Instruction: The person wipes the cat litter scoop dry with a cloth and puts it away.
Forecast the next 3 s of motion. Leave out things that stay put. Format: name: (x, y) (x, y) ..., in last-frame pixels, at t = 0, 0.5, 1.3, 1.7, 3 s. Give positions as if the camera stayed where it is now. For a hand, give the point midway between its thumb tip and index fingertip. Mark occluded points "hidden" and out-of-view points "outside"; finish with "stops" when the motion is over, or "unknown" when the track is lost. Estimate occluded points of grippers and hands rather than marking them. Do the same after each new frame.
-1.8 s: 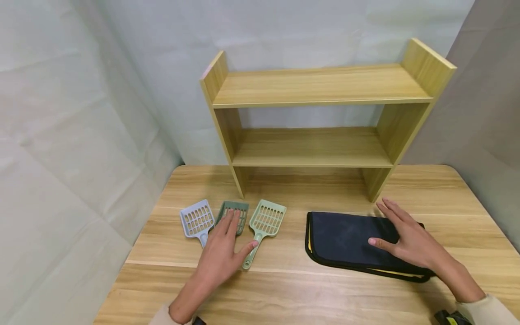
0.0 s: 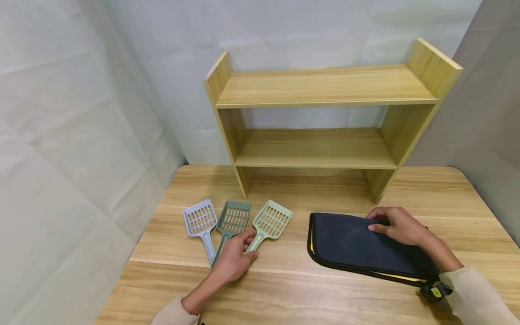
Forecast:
light green litter scoop: (269, 225) (269, 224) (269, 218) (273, 217) (287, 215)
dark blue and yellow cloth: (370, 246) (370, 246) (364, 240) (360, 229) (368, 241)
left hand: (249, 244) (244, 240) (244, 230) (247, 227) (260, 221)
right hand: (359, 226) (364, 226) (369, 222) (376, 212) (362, 199)

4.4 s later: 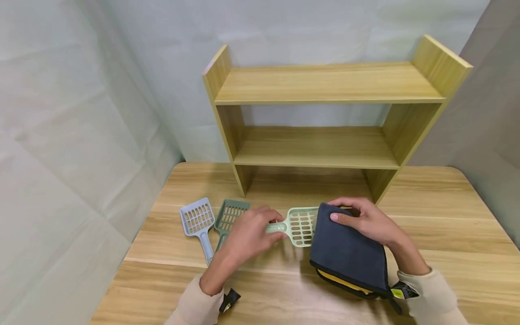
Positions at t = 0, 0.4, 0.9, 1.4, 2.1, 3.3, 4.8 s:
dark blue and yellow cloth: (349, 251) (342, 247) (327, 252) (329, 246) (326, 249) (328, 244) (329, 245)
right hand: (319, 213) (314, 208) (302, 214) (312, 210) (306, 215) (314, 210) (313, 215)

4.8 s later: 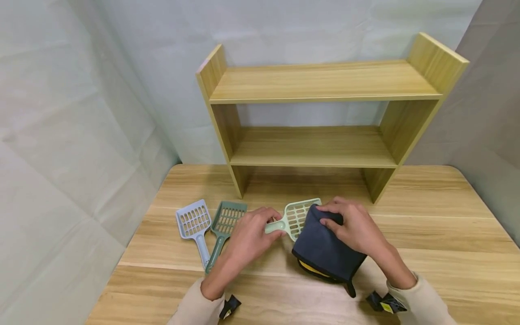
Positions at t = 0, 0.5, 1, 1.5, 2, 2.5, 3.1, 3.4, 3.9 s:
light green litter scoop: (294, 221) (292, 225) (294, 222) (286, 211) (280, 204) (291, 210) (298, 215) (301, 216) (293, 211)
dark blue and yellow cloth: (327, 246) (321, 255) (324, 250) (335, 229) (345, 219) (337, 225) (325, 240) (317, 247) (329, 237)
left hand: (274, 228) (280, 232) (275, 229) (262, 218) (254, 212) (262, 217) (269, 219) (272, 219) (264, 215)
right hand: (310, 216) (299, 224) (306, 220) (325, 201) (337, 191) (327, 194) (316, 205) (312, 210) (320, 203)

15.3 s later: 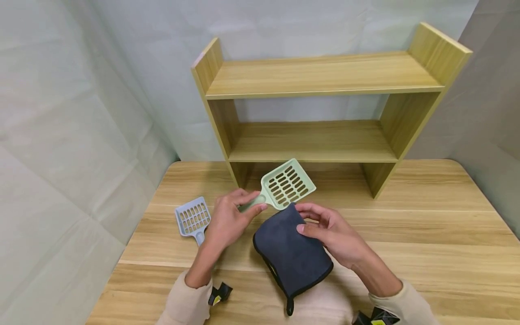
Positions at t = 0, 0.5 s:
dark blue and yellow cloth: (292, 251) (293, 263)

